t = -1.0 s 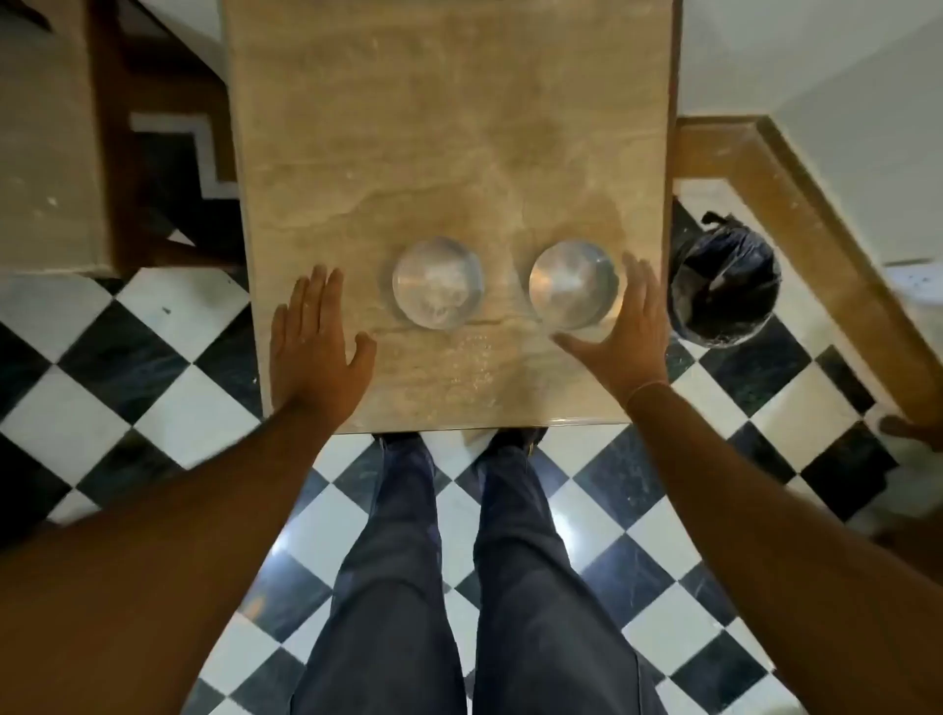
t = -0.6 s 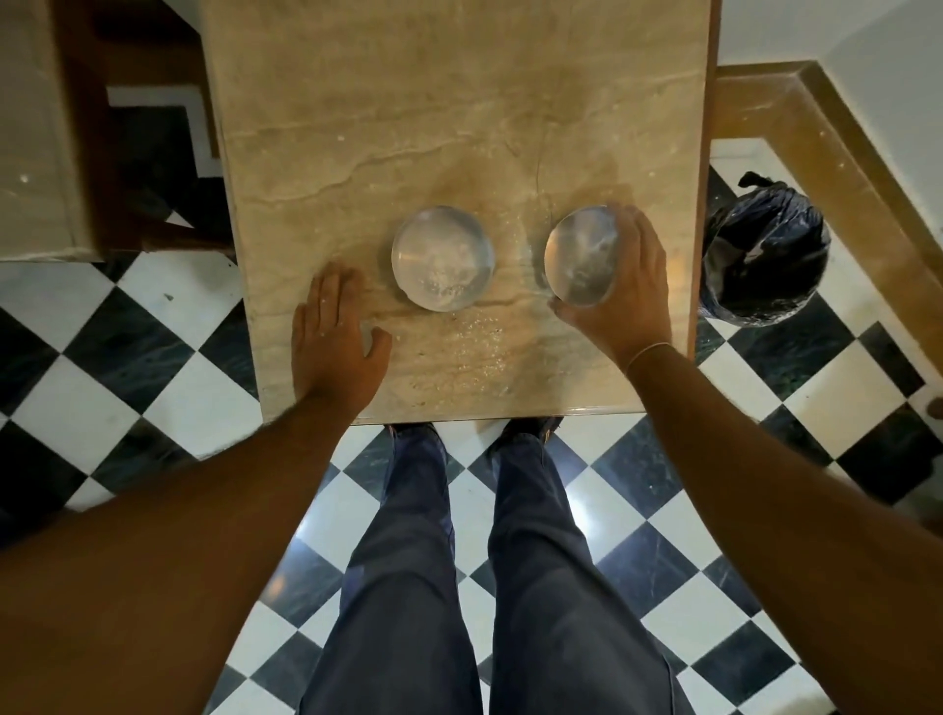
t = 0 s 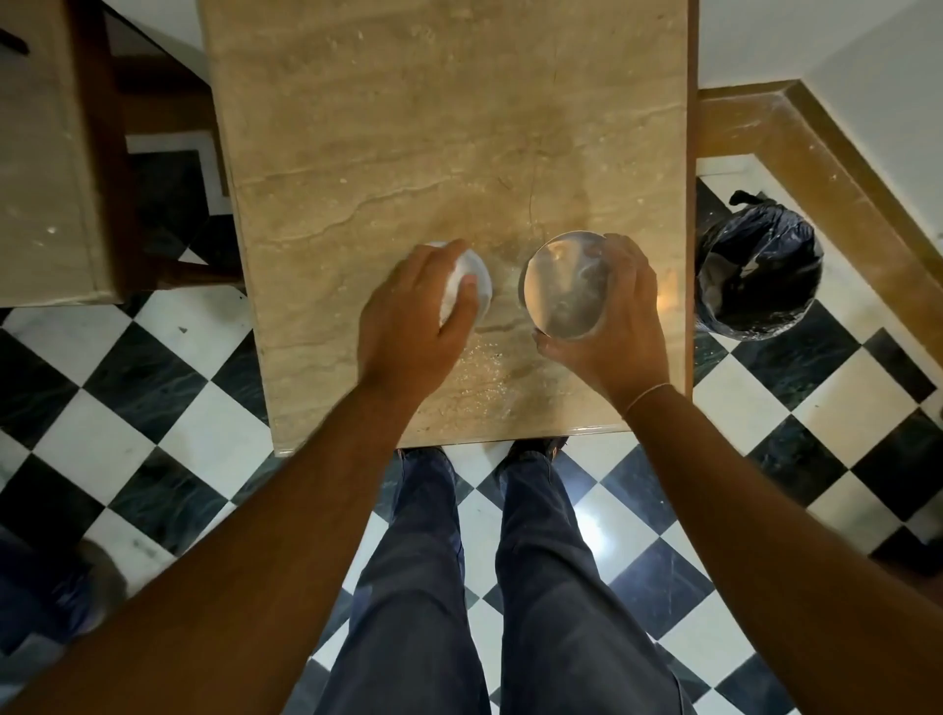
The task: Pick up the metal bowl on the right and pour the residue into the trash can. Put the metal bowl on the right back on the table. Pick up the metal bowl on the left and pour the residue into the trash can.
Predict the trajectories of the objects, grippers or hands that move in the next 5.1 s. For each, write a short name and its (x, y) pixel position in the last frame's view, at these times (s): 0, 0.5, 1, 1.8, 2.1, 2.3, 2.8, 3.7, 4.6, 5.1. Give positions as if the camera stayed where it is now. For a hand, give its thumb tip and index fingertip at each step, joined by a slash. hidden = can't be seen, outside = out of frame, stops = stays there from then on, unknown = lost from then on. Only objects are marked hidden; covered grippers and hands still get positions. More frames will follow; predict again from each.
shiny round metal bowl: (572, 284) (606, 295) (769, 307) (843, 261) (872, 220) (844, 250) (654, 304) (577, 292) stops
round metal bowl with crumbly residue: (448, 288) (448, 288) (448, 288) (448, 288) (448, 288) (448, 288) (448, 288) (460, 299) outside (862, 243)
left hand: (466, 273)/(454, 235) (543, 266)/(525, 305) (604, 261)/(599, 224) (443, 284)/(426, 241) (441, 297)/(423, 252) (439, 300)/(418, 253) (492, 328)/(413, 240) (500, 348)/(435, 235) (446, 306)/(404, 248) (435, 321)/(399, 268)
right hand: (535, 343)/(585, 251) (625, 293)/(674, 247) (840, 281)/(747, 279) (802, 246)/(893, 222) (804, 220)/(899, 200) (788, 245)/(874, 233) (716, 252)/(657, 260) (625, 254)/(620, 263) (876, 233)/outside (803, 240)/(922, 207)

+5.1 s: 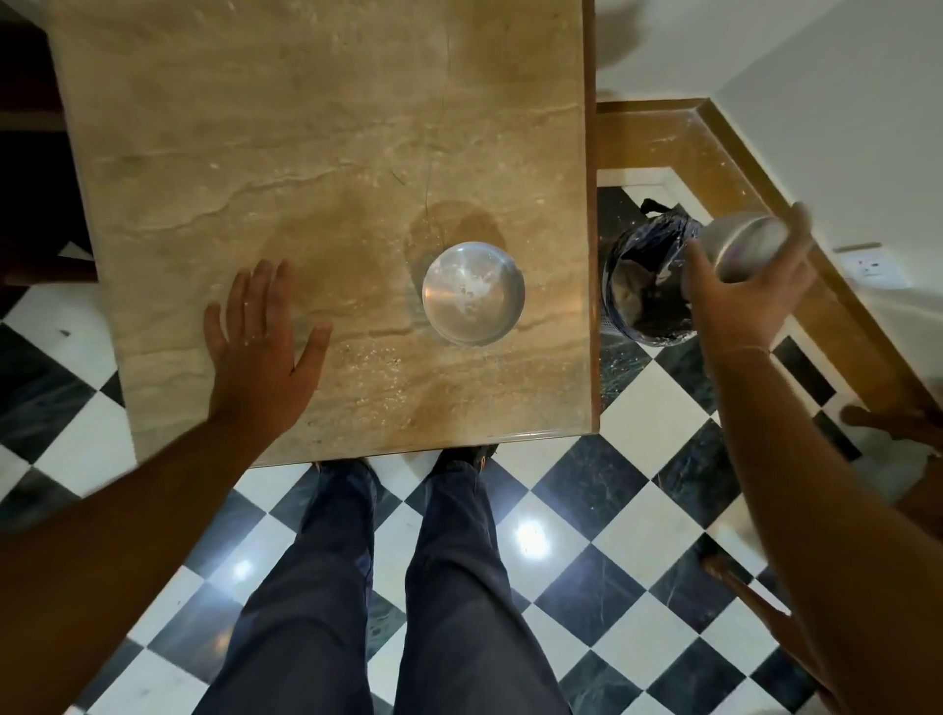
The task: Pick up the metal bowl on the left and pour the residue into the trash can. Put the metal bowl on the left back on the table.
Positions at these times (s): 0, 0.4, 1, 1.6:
round metal bowl with crumbly residue: (743, 251) (748, 236) (670, 277) (333, 327)
left hand: (318, 324)/(276, 265) (309, 335)/(264, 277) (364, 349)/(295, 267) (387, 392)/(311, 240)
right hand: (689, 246)/(794, 216) (682, 237)/(775, 211) (719, 242)/(681, 239) (394, 285)/(359, 322)

